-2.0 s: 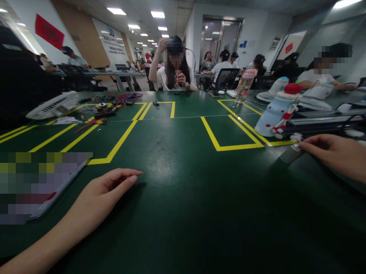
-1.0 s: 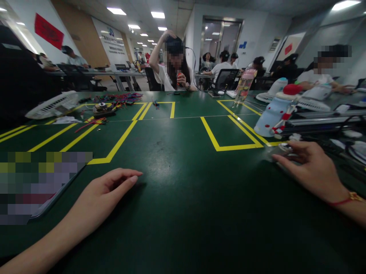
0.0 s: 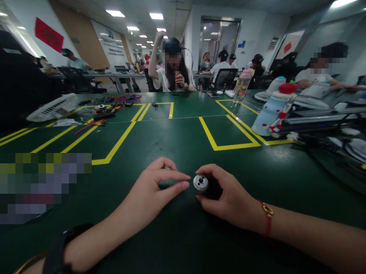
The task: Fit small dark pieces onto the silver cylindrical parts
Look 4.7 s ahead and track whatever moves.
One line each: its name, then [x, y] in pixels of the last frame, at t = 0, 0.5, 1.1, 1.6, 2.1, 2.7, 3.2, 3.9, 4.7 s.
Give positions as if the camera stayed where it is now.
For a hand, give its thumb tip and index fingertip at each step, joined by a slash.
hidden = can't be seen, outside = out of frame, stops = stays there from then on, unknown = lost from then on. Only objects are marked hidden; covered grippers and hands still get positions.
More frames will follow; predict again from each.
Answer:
silver cylindrical motor: [201, 185] [258, 152] [288, 154] [288, 154] [288, 154] [282, 150] [194, 186] [203, 182] [286, 154]
small dark gear: [201, 181] [189, 193] [189, 193] hidden hidden hidden [194, 182] [192, 190] [190, 194]
left hand: [189, 183]/[192, 180] [156, 182]/[160, 171] [128, 176]/[129, 169] [128, 176]/[129, 168] [126, 178]/[127, 169] [127, 178]/[127, 171] [142, 179]/[142, 174] [190, 194]/[195, 190] [133, 176]/[135, 171]
right hand: [201, 199]/[197, 177] [251, 157]/[257, 144] [191, 207]/[186, 190] [297, 145]/[297, 142] [295, 147]/[297, 143] [278, 153]/[289, 144] [199, 200]/[192, 180] [202, 192]/[197, 174] [201, 201]/[197, 184]

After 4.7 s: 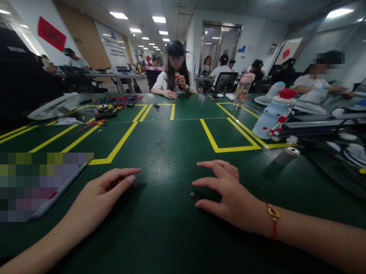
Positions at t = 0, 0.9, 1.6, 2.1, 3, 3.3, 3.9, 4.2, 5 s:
silver cylindrical motor: [287, 156] [287, 156] [287, 156] [230, 167] [205, 184] [255, 156] [287, 157] stops
left hand: [136, 176]/[138, 171] [137, 179]/[139, 175] [136, 182]/[139, 178] [140, 181]/[142, 179] [191, 187]/[194, 188] [168, 185]/[170, 177] [140, 183]/[139, 179] [139, 185]/[140, 180] [140, 187]/[142, 181]
right hand: [203, 201]/[199, 185] [294, 149]/[296, 149] [290, 152]/[296, 151] [236, 177]/[240, 160] [205, 197]/[200, 179] [252, 161]/[256, 149] [215, 194]/[209, 173] [230, 168]/[226, 164] [298, 149]/[301, 149]

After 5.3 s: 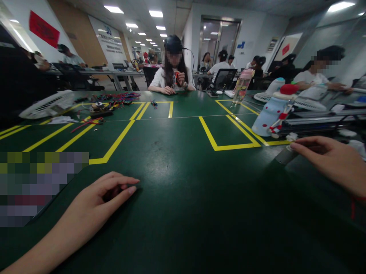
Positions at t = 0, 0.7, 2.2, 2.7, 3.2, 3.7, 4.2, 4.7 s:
silver cylindrical motor: [286, 155] [277, 154] [251, 155] [285, 156] [285, 156] [285, 156] [281, 153] [195, 188]
small dark gear: [192, 195] [192, 195] [192, 195] [192, 195] hidden hidden hidden [197, 183]
left hand: [136, 188]/[137, 182] [136, 187]/[138, 183] [169, 189]/[174, 175] [135, 184]/[139, 177] [135, 185]/[139, 180] [135, 187]/[139, 181] [135, 188]/[138, 182] [141, 186]/[144, 180]
right hand: [294, 147]/[298, 147] [273, 155]/[284, 146] [246, 161]/[250, 147] [231, 181]/[225, 161] [279, 143]/[279, 140] [293, 147]/[295, 146] [279, 153]/[289, 146] [196, 204]/[194, 183]

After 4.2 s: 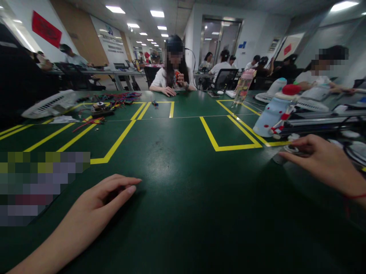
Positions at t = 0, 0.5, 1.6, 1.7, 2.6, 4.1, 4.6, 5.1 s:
silver cylindrical motor: [284, 155] [197, 189] [204, 186] [204, 186] [203, 187] [285, 154] stops
small dark gear: hidden [198, 185] [204, 181] [204, 181] [201, 181] [191, 193] stops
left hand: [136, 188]/[140, 182] [142, 187]/[145, 181] [192, 190]/[198, 185] [192, 186]/[199, 181] [201, 181]/[209, 174] unknown
right hand: [281, 154]/[292, 147] [198, 205]/[195, 184] [204, 196]/[200, 178] [204, 196]/[200, 177] [203, 200]/[201, 171] [279, 156]/[286, 146] [206, 179]/[204, 176] [297, 144]/[299, 143]

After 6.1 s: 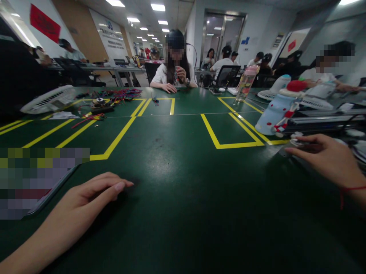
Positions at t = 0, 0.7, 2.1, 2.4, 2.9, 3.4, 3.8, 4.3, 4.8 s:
silver cylindrical motor: [290, 148] [194, 189] [297, 149] [295, 151] [295, 151] [295, 151] [295, 151] [273, 147] [198, 184]
small dark gear: [191, 191] [191, 191] [191, 191] [191, 191] hidden hidden hidden hidden [199, 179]
left hand: [126, 183]/[131, 187] [134, 181]/[139, 182] [121, 173]/[125, 168] [126, 174]/[128, 171] [127, 176]/[130, 174] [125, 178]/[129, 176] [127, 178]/[130, 177] [130, 180]/[133, 179] [151, 183]/[156, 177]
right hand: [288, 149]/[297, 142] [202, 206]/[192, 186] [287, 151]/[302, 140] [213, 188]/[209, 166] [293, 139]/[295, 140] [307, 141]/[309, 143] [304, 143]/[310, 144] [273, 151]/[282, 141] [200, 202]/[199, 169]

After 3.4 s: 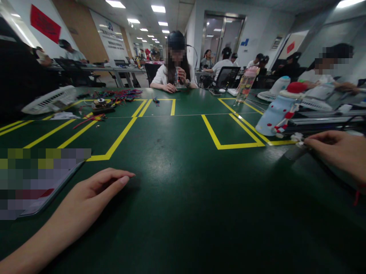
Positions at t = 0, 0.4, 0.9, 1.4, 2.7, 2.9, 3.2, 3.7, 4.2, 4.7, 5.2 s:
silver cylindrical motor: [296, 151] [296, 151] [273, 148] [201, 184] [298, 149] stops
small dark gear: hidden hidden hidden [201, 179] [193, 192] [193, 192] [193, 192] hidden hidden hidden hidden
left hand: [129, 178]/[131, 176] [130, 179]/[133, 177] [133, 180]/[136, 180] [154, 183]/[158, 177] [131, 175]/[135, 174] [132, 174]/[136, 177] [134, 175]/[137, 177] [134, 177]/[139, 180] stops
right hand: [307, 142]/[309, 144] [304, 144]/[310, 145] [274, 151]/[282, 142] [203, 201]/[201, 170] [292, 153]/[303, 144] [293, 152]/[310, 132] [220, 192]/[213, 170] [279, 141]/[277, 140] [307, 142]/[310, 143] [309, 145]/[311, 146] [296, 153]/[309, 146]

